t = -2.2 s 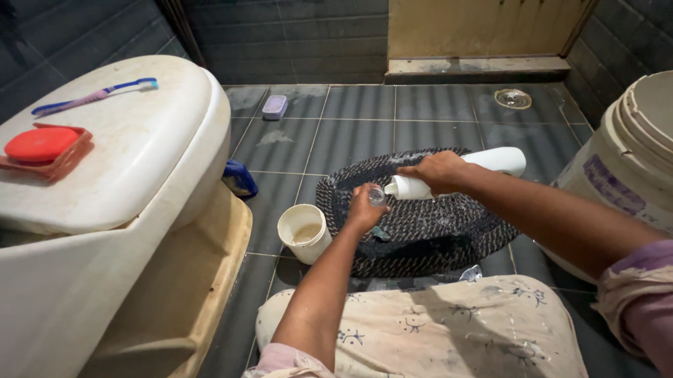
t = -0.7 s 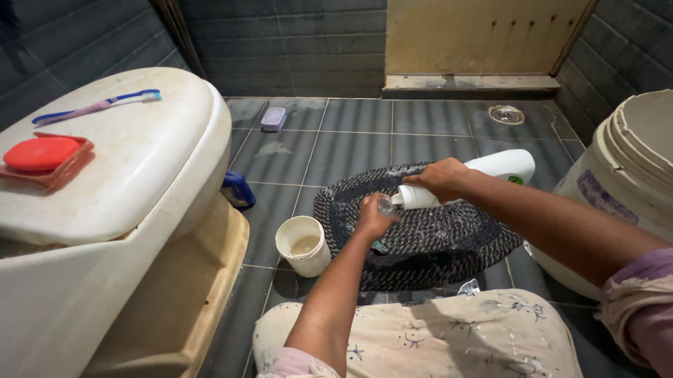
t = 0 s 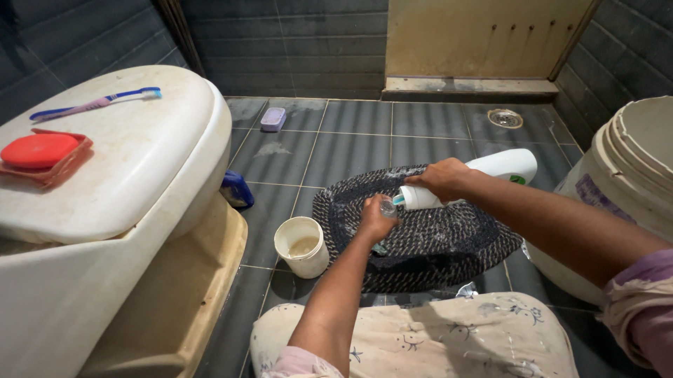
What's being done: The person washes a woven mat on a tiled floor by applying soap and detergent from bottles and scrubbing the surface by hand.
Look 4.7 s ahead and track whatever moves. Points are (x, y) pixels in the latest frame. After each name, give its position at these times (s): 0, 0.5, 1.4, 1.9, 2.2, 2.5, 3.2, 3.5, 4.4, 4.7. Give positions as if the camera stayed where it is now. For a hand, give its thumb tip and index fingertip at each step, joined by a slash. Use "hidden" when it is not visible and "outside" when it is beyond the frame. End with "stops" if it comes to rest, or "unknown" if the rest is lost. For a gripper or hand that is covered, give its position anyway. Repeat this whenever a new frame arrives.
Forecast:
white detergent bottle: (472, 178) (465, 188) (293, 192) (265, 212) (267, 212) (267, 221) stops
clear plastic bottle cap: (388, 208) (387, 205) (264, 204) (248, 223) (255, 226) (273, 228) (296, 219) (355, 221) (389, 207) (390, 208)
white plastic mug: (302, 247) (302, 247) (302, 247) (302, 247) (302, 247) (302, 247) (348, 240) (429, 231) (447, 190) (441, 185)
left hand: (400, 223)/(389, 201) (401, 219)/(388, 199) (282, 211)/(261, 196) (264, 232)/(245, 218) (270, 234)/(252, 221) (287, 240)/(266, 228) (317, 222)/(293, 215) (370, 236)/(354, 214) (402, 218)/(385, 203) (405, 220)/(385, 203)
right hand: (445, 201)/(404, 182) (439, 206)/(405, 177) (299, 196)/(301, 165) (271, 216)/(269, 188) (273, 223)/(271, 190) (289, 232)/(291, 205) (354, 236)/(348, 227) (407, 218)/(392, 214) (422, 196)/(407, 199) (423, 190)/(409, 194)

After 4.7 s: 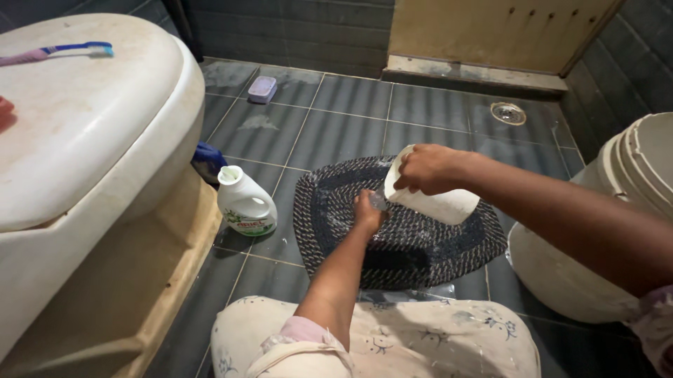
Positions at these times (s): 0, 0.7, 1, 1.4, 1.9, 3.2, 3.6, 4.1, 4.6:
clear plastic bottle cap: (376, 201) (296, 171) (292, 189) (326, 194) (402, 179) (412, 180) (405, 180) (395, 187) (400, 184)
white plastic mug: (431, 192) (299, 246) (273, 252) (276, 247) stops
left hand: (391, 215)/(373, 195) (313, 181)/(291, 162) (310, 197)/(285, 179) (339, 209)/(320, 182) (359, 228)/(348, 185) (281, 263)/(302, 206) (285, 265)/(289, 221) (284, 261)/(288, 218) (283, 250)/(284, 224)
right hand: (412, 190)/(396, 193) (314, 248)/(309, 243) (296, 258)/(287, 255) (344, 207)/(346, 194) (390, 187)/(397, 168) (406, 191)/(408, 172) (396, 188)/(404, 167) (392, 198)/(392, 178) (396, 193)/(403, 176)

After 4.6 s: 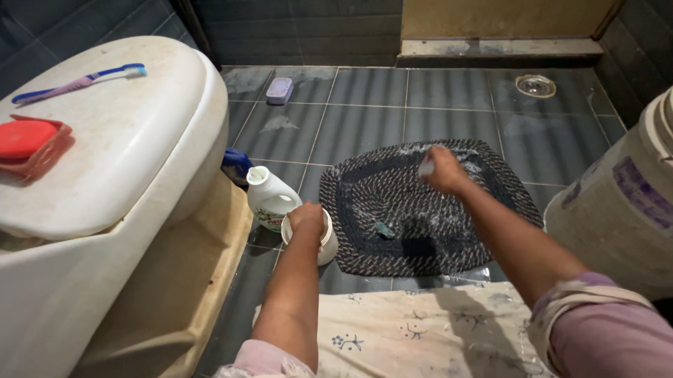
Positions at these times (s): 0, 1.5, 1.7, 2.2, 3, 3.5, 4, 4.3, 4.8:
clear plastic bottle cap: (426, 168) (427, 148) (451, 155) (406, 142) (418, 137) (407, 134) (386, 178) (392, 193) (403, 191)
white plastic mug: (311, 236) (311, 236) (311, 236) (311, 236) (311, 236) (311, 236) (308, 234) (338, 229) (385, 202)
left hand: (316, 240)/(315, 215) (318, 249)/(315, 209) (318, 250)/(316, 210) (313, 250)/(315, 213) (314, 251)/(315, 209) (315, 237)/(317, 206) (308, 252)/(313, 245) (349, 208)/(356, 198) (405, 193)/(409, 185)
right hand: (422, 177)/(427, 160) (443, 139)/(431, 130) (473, 132)/(444, 140) (409, 126)/(397, 132) (426, 121)/(414, 132) (417, 115)/(393, 130) (376, 186)/(390, 165) (391, 211)/(382, 178) (395, 201)/(397, 183)

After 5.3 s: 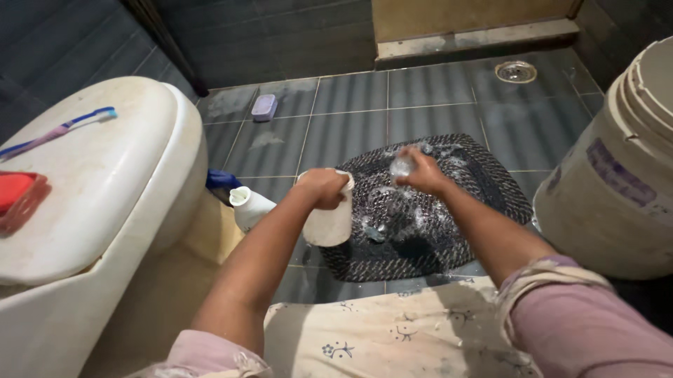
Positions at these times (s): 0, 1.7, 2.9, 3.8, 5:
white detergent bottle: (251, 209) (250, 211) (280, 190) (406, 208) (405, 213)
clear plastic bottle cap: (402, 168) hidden (412, 196) (426, 152) (415, 174)
white plastic mug: (327, 210) (297, 249) stops
left hand: (342, 201)/(342, 188) (263, 192)/(255, 203) (290, 169)/(282, 182) (420, 203)/(397, 187) (401, 218)/(390, 190)
right hand: (395, 182)/(401, 153) (402, 195)/(417, 179) (401, 185)/(420, 174) (432, 169)/(410, 149) (419, 191)/(405, 175)

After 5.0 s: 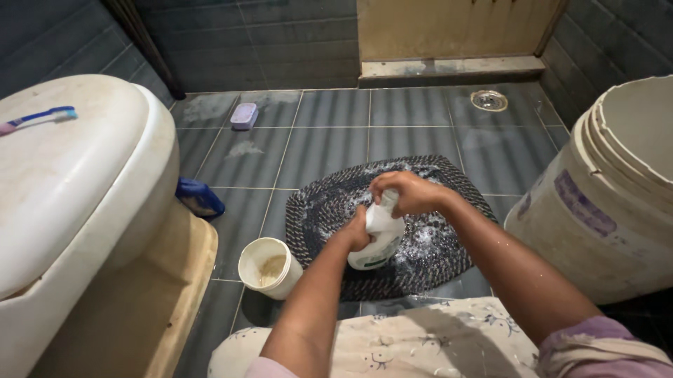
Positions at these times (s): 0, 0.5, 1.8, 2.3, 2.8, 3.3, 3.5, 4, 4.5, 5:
white detergent bottle: (379, 235) (378, 227) (392, 228) (389, 228) (353, 218) (235, 232) (218, 241) (219, 250) (216, 233) (216, 233)
clear plastic bottle cap: (389, 197) (389, 188) (413, 183) (381, 182) (344, 181) (219, 211) (198, 220) (191, 222) (191, 205) (191, 205)
left hand: (374, 239)/(364, 210) (374, 232)/(361, 206) (398, 228)/(382, 209) (388, 224)/(376, 211) (350, 225)/(347, 197) (247, 232)/(241, 219) (230, 245)/(220, 237) (227, 253)/(216, 247) (249, 209)/(204, 199) (323, 245)/(323, 223)
right hand: (393, 215)/(380, 199) (393, 174)/(413, 190) (400, 182)/(415, 178) (398, 179)/(410, 176) (335, 192)/(340, 165) (235, 223)/(216, 204) (214, 234)/(195, 213) (209, 232)/(189, 212) (333, 225)/(330, 215) (348, 259)/(338, 252)

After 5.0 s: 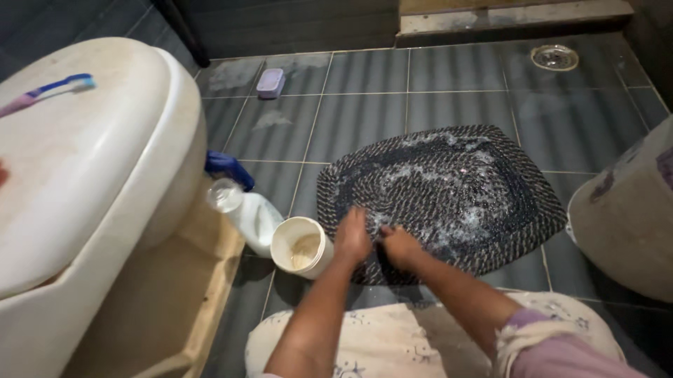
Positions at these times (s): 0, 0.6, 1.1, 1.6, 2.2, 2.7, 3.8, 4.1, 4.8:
small dark green scrub pad: (385, 233) (502, 209) (394, 234) (400, 213) (423, 218) hidden (424, 228) hidden hidden
left hand: (363, 229)/(362, 206) (381, 265)/(358, 216) (384, 266)/(358, 214) (382, 267)/(357, 213) (380, 271)/(349, 222) (384, 270)/(349, 219) stops
right hand: (387, 245)/(377, 237) (498, 210)/(500, 206) (406, 238)/(402, 235) (406, 214)/(408, 215) (430, 224)/(427, 220) (407, 220)/(406, 221) (426, 232)/(429, 235) (472, 228)/(477, 225) (474, 236)/(478, 230)

